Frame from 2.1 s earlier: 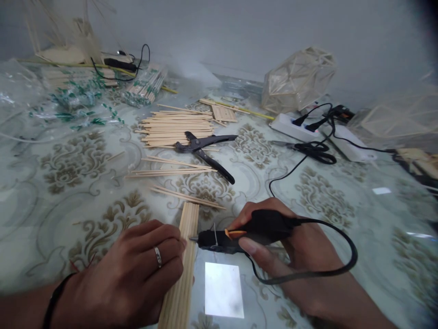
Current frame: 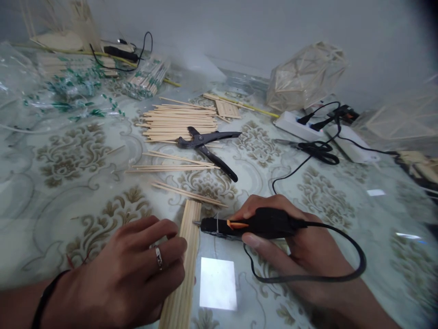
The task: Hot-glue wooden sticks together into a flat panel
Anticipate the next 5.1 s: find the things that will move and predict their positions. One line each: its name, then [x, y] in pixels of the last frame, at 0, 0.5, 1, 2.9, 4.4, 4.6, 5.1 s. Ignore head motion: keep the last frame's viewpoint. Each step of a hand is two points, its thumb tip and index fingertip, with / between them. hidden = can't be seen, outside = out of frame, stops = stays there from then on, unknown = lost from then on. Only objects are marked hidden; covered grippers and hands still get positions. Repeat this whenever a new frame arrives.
black hot glue gun: [249, 226] [251, 228] [250, 229] hidden [271, 246] [272, 249] [279, 258]
left hand: [170, 257]/[180, 272] [171, 256]/[177, 275] [167, 253]/[178, 273] [172, 257]/[174, 278] [177, 260]/[172, 281] [175, 259]/[175, 282] [176, 260]/[170, 283]

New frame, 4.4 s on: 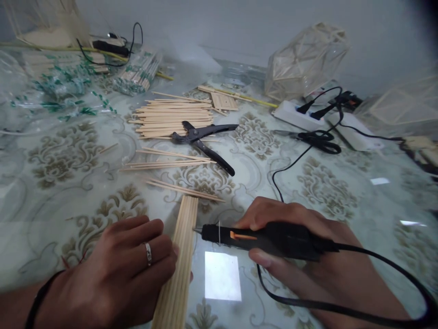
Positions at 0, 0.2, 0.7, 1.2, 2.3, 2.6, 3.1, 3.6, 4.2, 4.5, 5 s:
black hot glue gun: [266, 240] [267, 243] [272, 253] [251, 228] [245, 219] [243, 233] [238, 247] [247, 240] [249, 240] [249, 246] [250, 259]
flat panel of wooden sticks: [179, 262] [179, 262] [178, 263] [178, 262] [175, 255] [176, 254] [175, 258] [176, 254] stops
left hand: [171, 257]/[166, 279] [169, 257]/[169, 280] [171, 257]/[164, 281] [172, 250]/[174, 267] [174, 250]/[190, 216] [175, 247]/[191, 208] [173, 257]/[189, 211] [173, 270]/[190, 212] [176, 263]/[193, 217] stops
right hand: [243, 244]/[253, 243] [239, 245]/[251, 243] [249, 264]/[257, 253] [242, 232]/[246, 227] [230, 224]/[230, 215] [227, 237]/[235, 230] [226, 251]/[231, 251] [232, 248]/[234, 239] [232, 250]/[237, 242] [234, 254]/[239, 249] [233, 264]/[241, 258]

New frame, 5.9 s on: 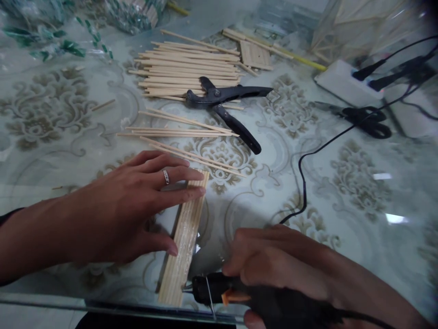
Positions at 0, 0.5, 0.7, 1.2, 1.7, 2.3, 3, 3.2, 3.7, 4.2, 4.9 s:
black hot glue gun: [264, 300] [275, 241] [276, 235] [286, 218] [280, 233] [285, 230] [286, 234] [285, 233] [282, 237] [283, 229] [282, 240]
right hand: [234, 298]/[244, 296] [247, 245]/[259, 241] [251, 239]/[263, 234] [253, 222]/[266, 209] [249, 239]/[261, 234] [250, 236]/[263, 226] [251, 240]/[261, 231] [252, 240]/[267, 232] [254, 243]/[267, 238] [251, 238]/[265, 226] [250, 244]/[268, 244]

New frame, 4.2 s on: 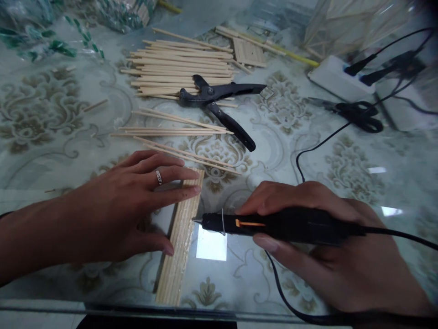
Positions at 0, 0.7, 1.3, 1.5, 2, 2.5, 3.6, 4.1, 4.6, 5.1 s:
black hot glue gun: [276, 225] [275, 236] [277, 220] [273, 229] [277, 219] [274, 223] [268, 238] [302, 179] [333, 120] [297, 123]
flat panel of wooden sticks: [181, 234] [181, 235] [181, 236] [180, 235] [180, 236] [180, 236] [181, 236] [176, 257] [171, 257] [199, 201]
left hand: [178, 245]/[200, 194] [179, 248]/[200, 194] [178, 245]/[200, 194] [176, 245]/[200, 195] [177, 245]/[201, 194] [178, 247]/[201, 194] [177, 248]/[199, 195] [182, 242]/[189, 180] [176, 236]/[173, 189] [124, 165]/[119, 167]
right hand: [245, 235]/[258, 223] [245, 241]/[261, 241] [246, 226]/[257, 214] [243, 235]/[256, 227] [248, 227]/[255, 216] [244, 230]/[257, 224] [252, 245]/[265, 246] [374, 146]/[308, 162] [339, 124]/[355, 109] [305, 132]/[305, 117]

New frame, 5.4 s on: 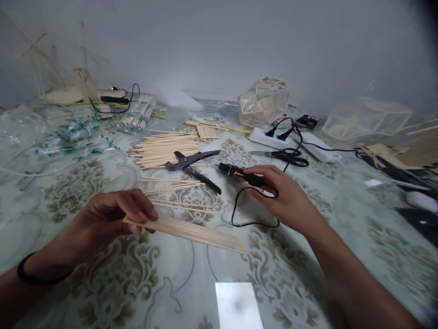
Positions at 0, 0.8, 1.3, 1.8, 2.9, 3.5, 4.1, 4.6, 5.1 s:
black hot glue gun: [243, 175] [235, 181] stops
flat panel of wooden sticks: [186, 232] [184, 221] [191, 222] [190, 242] [185, 241] [175, 250] [179, 253] [178, 256] [178, 259]
left hand: [144, 226]/[139, 228] [147, 217]/[145, 218] [149, 209]/[142, 220] [166, 245]/[177, 238] [163, 237]/[165, 245] [159, 249]/[165, 257] [161, 254]/[172, 258] [164, 259]/[178, 263] [167, 261]/[177, 267]
right hand: [243, 185]/[241, 174] [255, 227]/[234, 234] [232, 228]/[230, 233] [225, 242]/[221, 251] [213, 253]/[210, 241] [190, 251]/[187, 257] [194, 257]/[190, 264] [186, 262]/[184, 262] [189, 265]/[185, 272]

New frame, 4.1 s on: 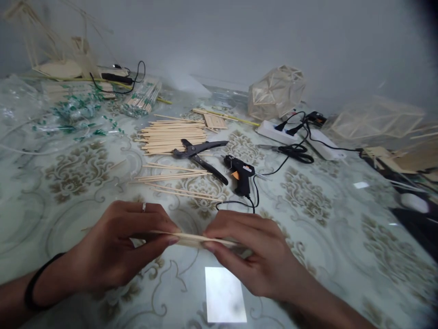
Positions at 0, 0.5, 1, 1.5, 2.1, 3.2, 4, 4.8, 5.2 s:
flat panel of wooden sticks: [191, 239] [190, 241] [190, 244] [188, 245] [190, 246] [190, 251] [190, 248] stops
left hand: [173, 238]/[184, 243] [175, 243]/[190, 248] [178, 245]/[189, 251] [177, 243]/[187, 251] [181, 242]/[186, 251] [184, 249]/[186, 256] [185, 249]/[189, 253] [182, 243]/[186, 251] [179, 244]/[182, 252]
right hand: [206, 242]/[203, 249] [197, 247]/[195, 247] [201, 250]/[197, 257] [198, 249]/[192, 250] [201, 249]/[204, 259] [192, 251]/[194, 265] [196, 251]/[197, 262] [189, 253]/[186, 257] [184, 266]/[184, 253]

